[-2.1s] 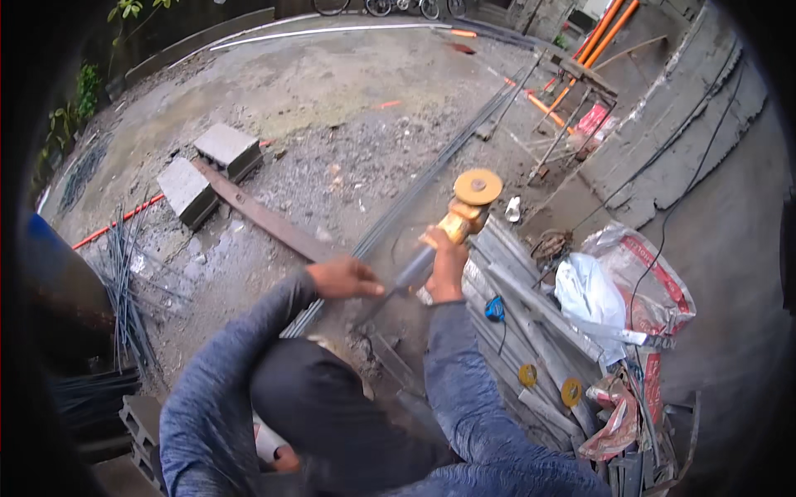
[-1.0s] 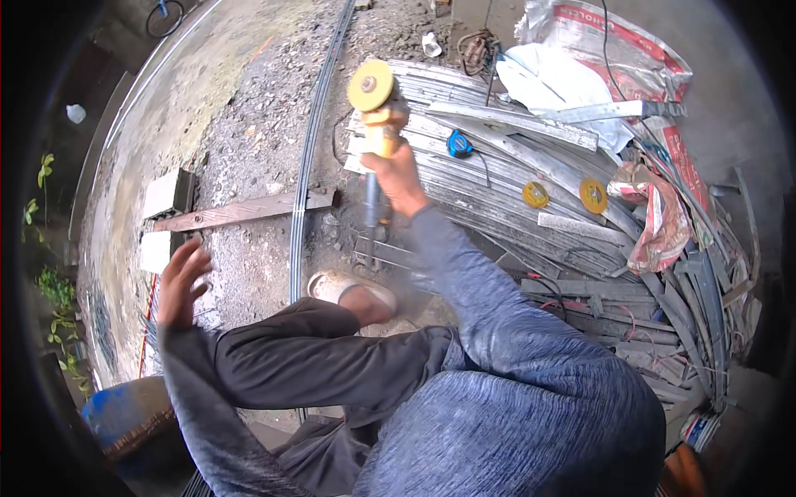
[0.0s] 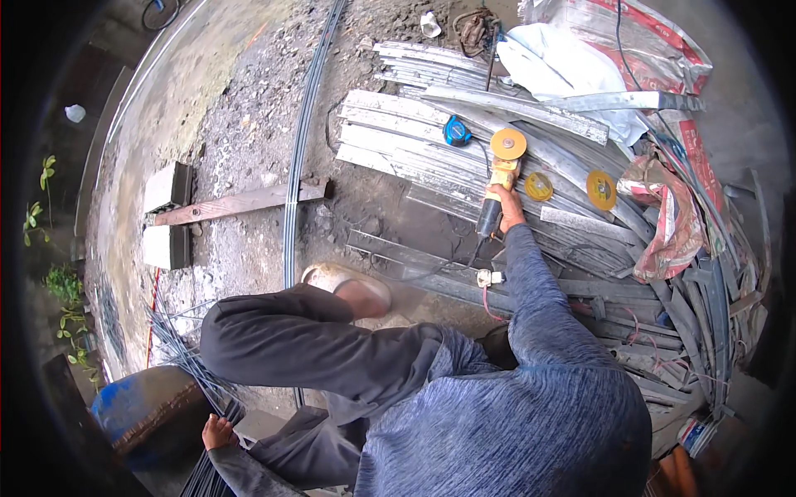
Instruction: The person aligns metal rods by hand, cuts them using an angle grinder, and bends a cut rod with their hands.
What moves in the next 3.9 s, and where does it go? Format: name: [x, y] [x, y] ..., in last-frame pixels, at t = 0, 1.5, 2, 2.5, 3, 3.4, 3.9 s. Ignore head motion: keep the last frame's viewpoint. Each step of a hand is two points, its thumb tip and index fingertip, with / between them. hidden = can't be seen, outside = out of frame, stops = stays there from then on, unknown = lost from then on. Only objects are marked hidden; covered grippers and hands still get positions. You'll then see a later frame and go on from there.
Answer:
yellow angle grinder: [500, 180] [473, 193] [446, 189] stops
left hand: [209, 415]/[216, 421] [227, 420]/[230, 418] [248, 371]/[245, 374] [292, 346]/[289, 350] [301, 351]/[302, 354] stops
right hand: [490, 186]/[490, 186] [445, 220]/[456, 202] [150, 202]/[159, 183] [237, 402]/[234, 402] [236, 415]/[233, 409] [234, 415]/[232, 407] [239, 422]/[237, 414]

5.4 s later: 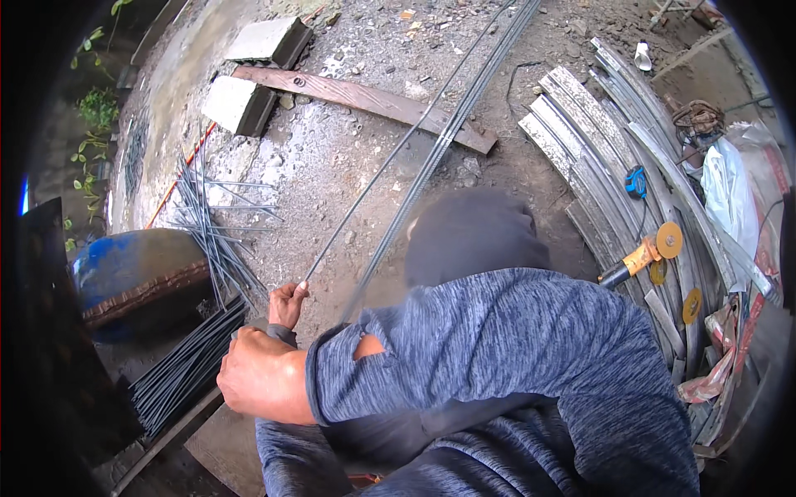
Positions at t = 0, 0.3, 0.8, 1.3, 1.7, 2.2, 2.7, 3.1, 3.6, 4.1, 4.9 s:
thin steel rebar rod: [322, 256] [328, 255] [267, 200] [350, 256] [358, 262] [359, 270] [239, 274] [251, 268] [205, 267] hidden hidden
left hand: [304, 283]/[303, 295] [315, 281]/[315, 296] [286, 197]/[265, 209] [340, 284]/[336, 292] [349, 287]/[354, 297] [349, 305]/[356, 317] [243, 278]/[260, 275] [254, 265]/[260, 264] [185, 264]/[190, 274] [366, 287]/[358, 285] [361, 290]/[360, 292]
right hand: [262, 384]/[254, 378] [268, 385]/[265, 383] [187, 418]/[170, 398] [224, 412]/[217, 398] [236, 407]/[232, 399] [243, 402]/[239, 395] [278, 387]/[264, 384] [292, 369]/[276, 365] [298, 366]/[280, 360] [308, 374]/[294, 367] [323, 405]/[306, 396]

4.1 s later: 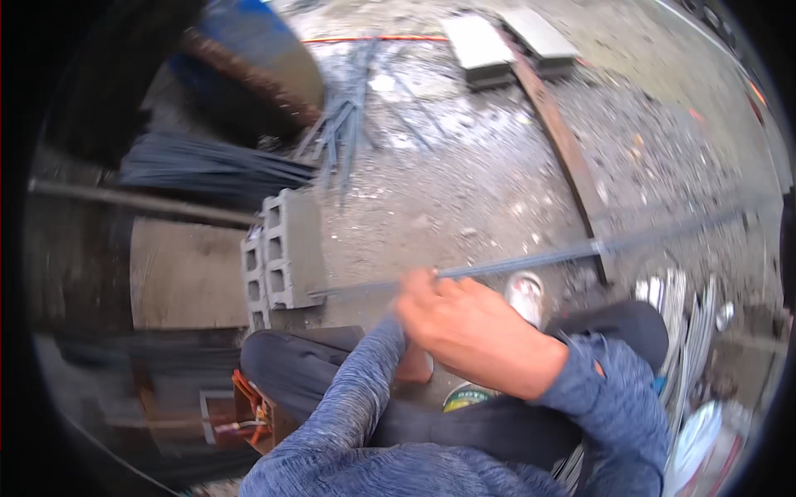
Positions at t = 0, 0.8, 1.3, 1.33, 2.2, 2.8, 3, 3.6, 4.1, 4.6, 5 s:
thin steel rebar rod: hidden [443, 267] [440, 261] [442, 261] [469, 197] [427, 253] [435, 227] [422, 252] [439, 214] [419, 218] [409, 255]
left hand: [438, 280]/[430, 272] [415, 275]/[411, 275] [415, 271]/[401, 271] [415, 271]/[402, 271] [472, 200]/[434, 193] [412, 257]/[396, 266] [434, 233]/[406, 239] [413, 257]/[395, 264] [393, 212]/[379, 216] [396, 220]/[386, 218] [402, 259]/[394, 267]
right hand: [430, 325]/[424, 309] [396, 360]/[384, 339] [380, 355]/[370, 335] [380, 351]/[371, 332] [323, 367]/[325, 340] [340, 350]/[348, 328] [350, 353]/[352, 330] [334, 358]/[342, 332] [299, 295]/[299, 280] [344, 351]/[342, 331] [375, 342]/[382, 325]

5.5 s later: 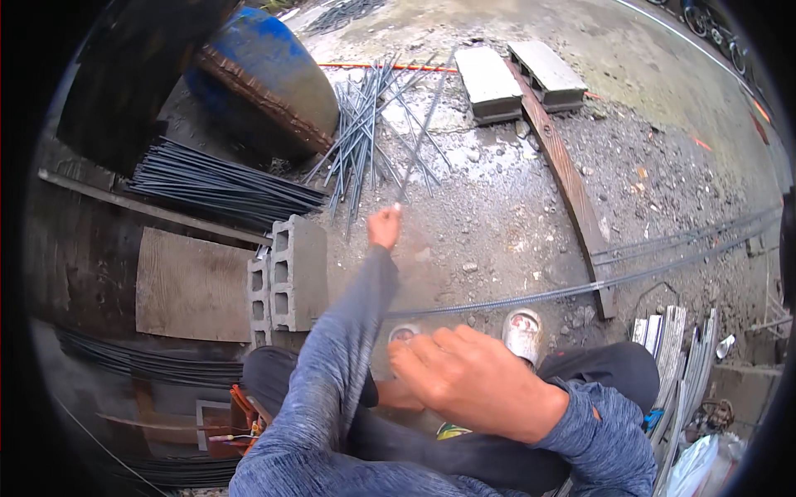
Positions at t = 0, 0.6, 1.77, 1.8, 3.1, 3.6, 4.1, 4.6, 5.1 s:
thin steel rebar rod: [466, 307] [466, 307] [453, 295] [452, 294] [462, 283] [443, 294] [429, 284] [437, 288] [504, 252]
left hand: [397, 207]/[396, 217] [434, 302]/[424, 294] [422, 299]/[411, 302] [421, 297]/[411, 301] [440, 278]/[407, 292] [404, 313]/[385, 312] [332, 292]/[317, 294] [326, 293]/[309, 299] [416, 250]/[376, 240]
right hand: [423, 373]/[412, 354] [416, 379]/[399, 360] [378, 383]/[390, 387] [377, 382]/[389, 387] [317, 388]/[315, 376] [396, 333]/[395, 318] [473, 303]/[470, 277] [469, 309]/[478, 279] [531, 262]/[546, 265]

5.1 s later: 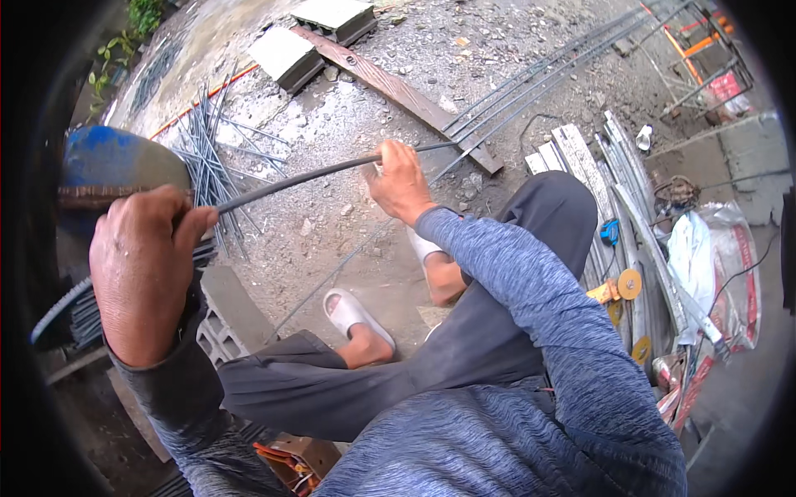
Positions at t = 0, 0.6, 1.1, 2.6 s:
thin steel rebar rod: [315, 173] [312, 234] [304, 140] [324, 246]
left hand: [201, 212]/[175, 224] [238, 290]/[231, 299] [193, 149]/[165, 167] [270, 299]/[262, 307]
right hand: [364, 167]/[381, 161] [342, 219]/[348, 203] [362, 133]/[376, 144] [315, 220]/[309, 195]

